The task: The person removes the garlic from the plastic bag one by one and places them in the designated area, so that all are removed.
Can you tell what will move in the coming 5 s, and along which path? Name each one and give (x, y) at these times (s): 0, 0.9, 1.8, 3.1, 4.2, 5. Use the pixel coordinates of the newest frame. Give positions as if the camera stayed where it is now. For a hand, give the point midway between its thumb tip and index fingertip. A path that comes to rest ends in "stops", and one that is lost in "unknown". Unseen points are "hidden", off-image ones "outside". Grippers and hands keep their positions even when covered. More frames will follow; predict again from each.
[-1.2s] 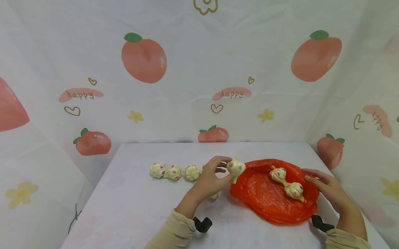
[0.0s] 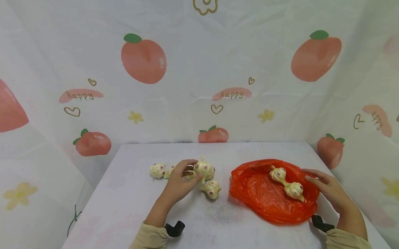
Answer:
white garlic bulb with purple spots: (202, 169) (195, 171) (195, 175) (195, 184) stops
left hand: (199, 170) (192, 173) (191, 179) (191, 187) (190, 183) (198, 175)

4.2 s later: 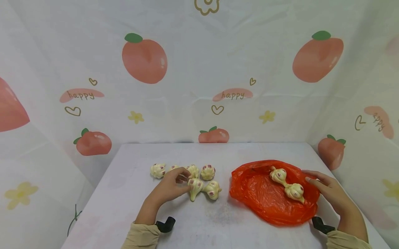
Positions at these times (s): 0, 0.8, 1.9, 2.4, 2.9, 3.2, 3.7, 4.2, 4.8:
left hand: (190, 184) (198, 176) (235, 174) (245, 173) (253, 171) (258, 165) (269, 166) (284, 180) (290, 188)

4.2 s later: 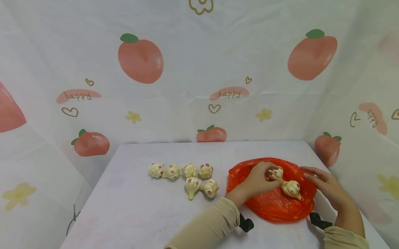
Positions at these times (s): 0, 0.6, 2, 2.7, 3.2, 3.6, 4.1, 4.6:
white garlic bulb with purple spots: (292, 189) (292, 189) (292, 189) (292, 190) (291, 189) (292, 190) (289, 188) (284, 185)
left hand: (280, 177) (287, 186) (291, 189) (290, 194) (293, 191) (293, 193) (291, 191) (285, 187)

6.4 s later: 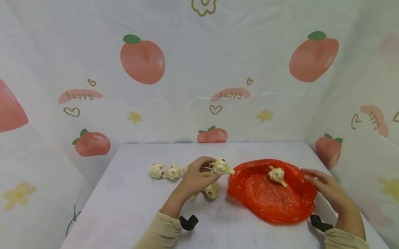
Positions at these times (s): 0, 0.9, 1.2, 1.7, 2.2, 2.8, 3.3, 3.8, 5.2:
white garlic bulb with purple spots: (221, 167) (181, 164) (175, 162) (174, 167) (173, 173) (174, 183) (175, 186) stops
left hand: (217, 170) (177, 167) (171, 166) (168, 170) (167, 176) (167, 186) (168, 189) (168, 188) (204, 163)

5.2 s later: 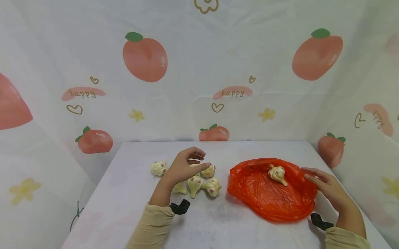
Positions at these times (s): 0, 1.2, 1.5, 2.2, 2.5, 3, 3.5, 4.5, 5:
left hand: (205, 162) (262, 147) (266, 154) (278, 169) (280, 172) (281, 175) stops

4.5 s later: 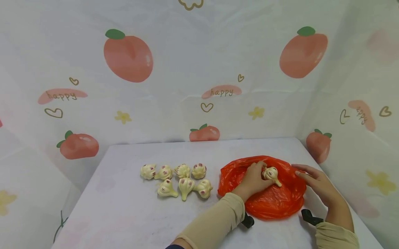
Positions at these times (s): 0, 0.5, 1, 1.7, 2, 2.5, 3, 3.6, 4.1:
white garlic bulb with purple spots: (271, 174) (271, 174) (270, 171) (232, 163) (210, 160) (183, 160) (165, 164) (151, 166) (147, 170)
left hand: (272, 175) (272, 175) (268, 172) (229, 164) (207, 161) (178, 162) (160, 165) (146, 168) (140, 172)

